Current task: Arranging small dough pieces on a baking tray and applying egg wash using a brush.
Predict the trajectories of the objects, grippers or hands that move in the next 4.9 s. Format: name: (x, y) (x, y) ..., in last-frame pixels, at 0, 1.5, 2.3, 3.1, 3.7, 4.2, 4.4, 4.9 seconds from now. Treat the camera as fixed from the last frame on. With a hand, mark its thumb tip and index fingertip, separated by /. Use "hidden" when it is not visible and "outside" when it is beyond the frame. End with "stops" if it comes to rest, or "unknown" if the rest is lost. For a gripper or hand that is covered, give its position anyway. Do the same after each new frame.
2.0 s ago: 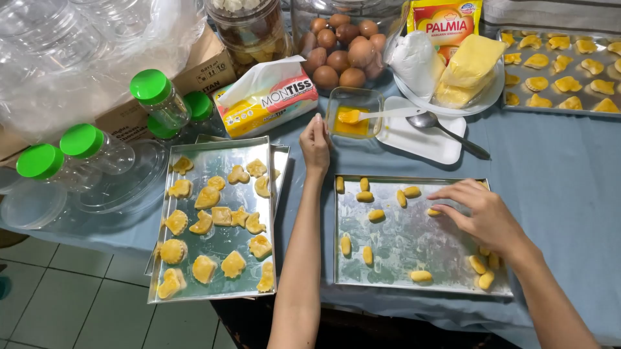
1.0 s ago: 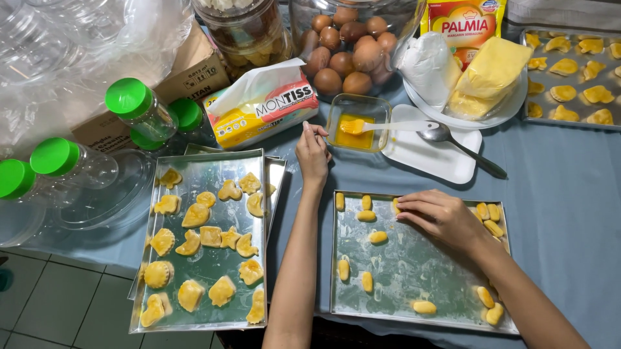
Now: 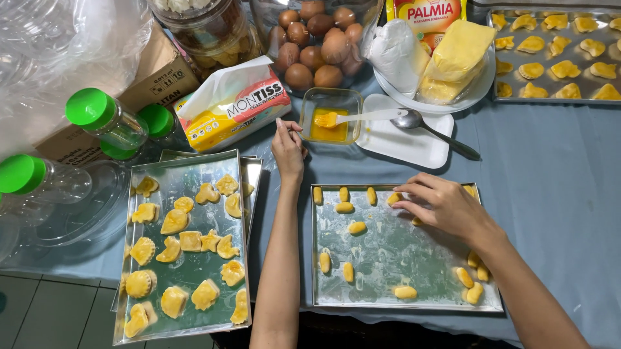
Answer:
small oval dough piece: (416, 221) (423, 219) (425, 197) stops
small oval dough piece: hidden hidden hidden (453, 201) (449, 204) (428, 225) stops
small oval dough piece: hidden hidden hidden (464, 193) (458, 211) (453, 226) (455, 261) (455, 261)
small oval dough piece: hidden hidden hidden (473, 210) (473, 210) (473, 210) (473, 209) (468, 224)
right hand: (398, 204)/(398, 195) (420, 216)/(437, 210) (436, 204)/(431, 207) (461, 192)/(456, 186) (453, 215)/(448, 204) (465, 207)/(455, 200) (462, 200)/(452, 195) (466, 210)/(461, 207)

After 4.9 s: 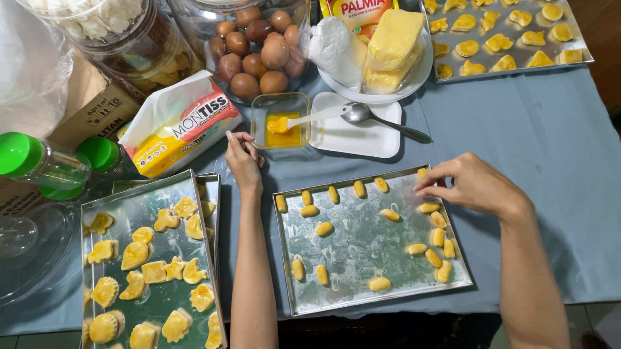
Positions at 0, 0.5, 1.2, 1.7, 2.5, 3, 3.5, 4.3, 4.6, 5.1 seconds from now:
small oval dough piece: (381, 184) (381, 185) (393, 185) (394, 183) (396, 181) hidden hidden (394, 187) stops
small oval dough piece: (438, 219) (438, 219) (438, 219) (438, 219) (438, 219) (438, 219) (438, 219) (438, 219) (438, 219) (428, 235)
right hand: (423, 195)/(418, 193) (383, 191)/(384, 185) (393, 190)/(397, 183) (384, 186)/(382, 182) (390, 188)/(393, 182) (372, 200)/(363, 198) (367, 200)/(363, 197) (387, 193)/(376, 178) (440, 191)/(432, 183) (418, 222)/(425, 214)

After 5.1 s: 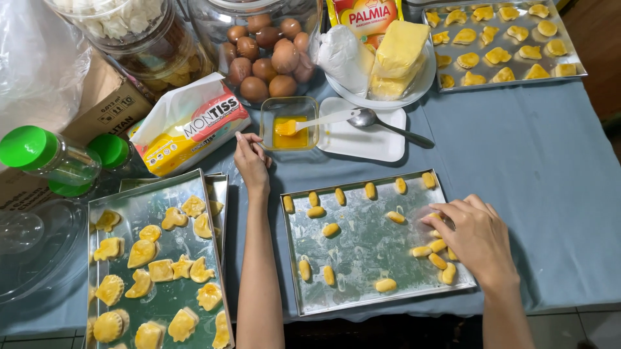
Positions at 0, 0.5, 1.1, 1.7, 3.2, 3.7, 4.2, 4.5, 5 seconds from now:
small oval dough piece: (396, 217) (396, 217) (396, 217) (396, 217) (408, 208) (406, 208) (405, 213) (402, 215) (411, 210)
right hand: (426, 221)/(432, 214) (443, 226)/(429, 213) (437, 221)/(430, 204) (436, 219)/(428, 205) (419, 220)/(410, 208) (414, 212)/(408, 206) (400, 227)/(394, 211) (401, 226)/(395, 210) (409, 220)/(407, 207)

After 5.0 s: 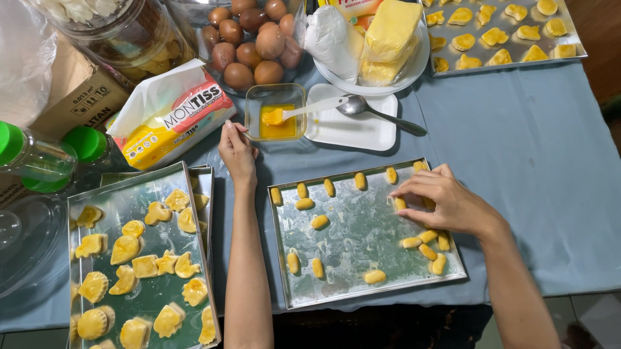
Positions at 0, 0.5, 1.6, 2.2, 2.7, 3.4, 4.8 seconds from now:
small oval dough piece: (411, 242) (411, 242) (406, 246) (373, 211) (362, 217) stops
small oval dough piece: (428, 236) (428, 236) (428, 236) hidden hidden hidden (362, 245)
right hand: (397, 214)/(395, 200) (404, 211)/(402, 194) (425, 251)/(414, 231) (371, 217)/(374, 203) (366, 227)/(369, 203) (379, 223)/(371, 195) (363, 260)/(361, 236)

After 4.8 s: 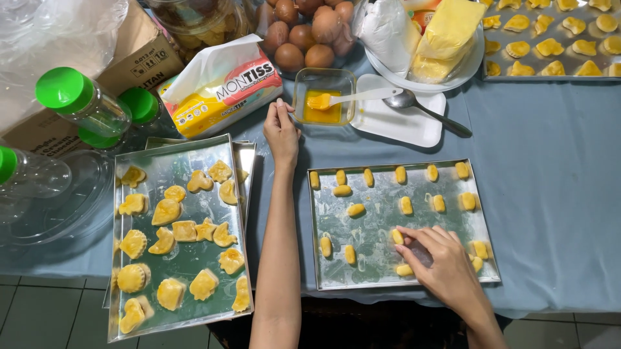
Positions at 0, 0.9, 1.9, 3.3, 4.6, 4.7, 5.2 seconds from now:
small oval dough piece: (342, 191) (342, 191) (342, 191) (329, 201) stops
small oval dough piece: (355, 209) (355, 209) (356, 210) (343, 216) stops
small oval dough piece: (397, 237) (376, 210) hidden hidden hidden hidden hidden
right hand: (399, 251)/(398, 228) (386, 218)/(380, 201) (351, 217)/(359, 203) (334, 206)/(329, 185) (343, 206)/(342, 203) (339, 205)/(337, 201) (340, 208)/(339, 206)

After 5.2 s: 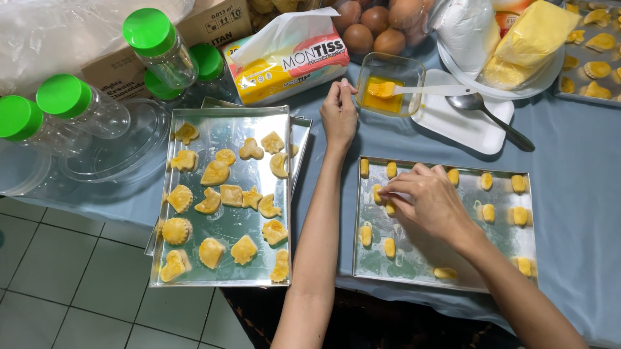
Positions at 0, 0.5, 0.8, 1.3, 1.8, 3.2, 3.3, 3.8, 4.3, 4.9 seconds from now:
small oval dough piece: (377, 194) (380, 196) (375, 198) (363, 205) (363, 204) (363, 204) (363, 204) (362, 201) stops
right hand: (385, 198)/(385, 197) (381, 200)/(382, 191) (375, 206)/(377, 193) (369, 215)/(374, 210) (397, 196)/(400, 194) (387, 213)/(388, 171) (381, 214)/(385, 170) (361, 211)/(358, 167) (415, 198)/(426, 152) (444, 281)/(453, 243)

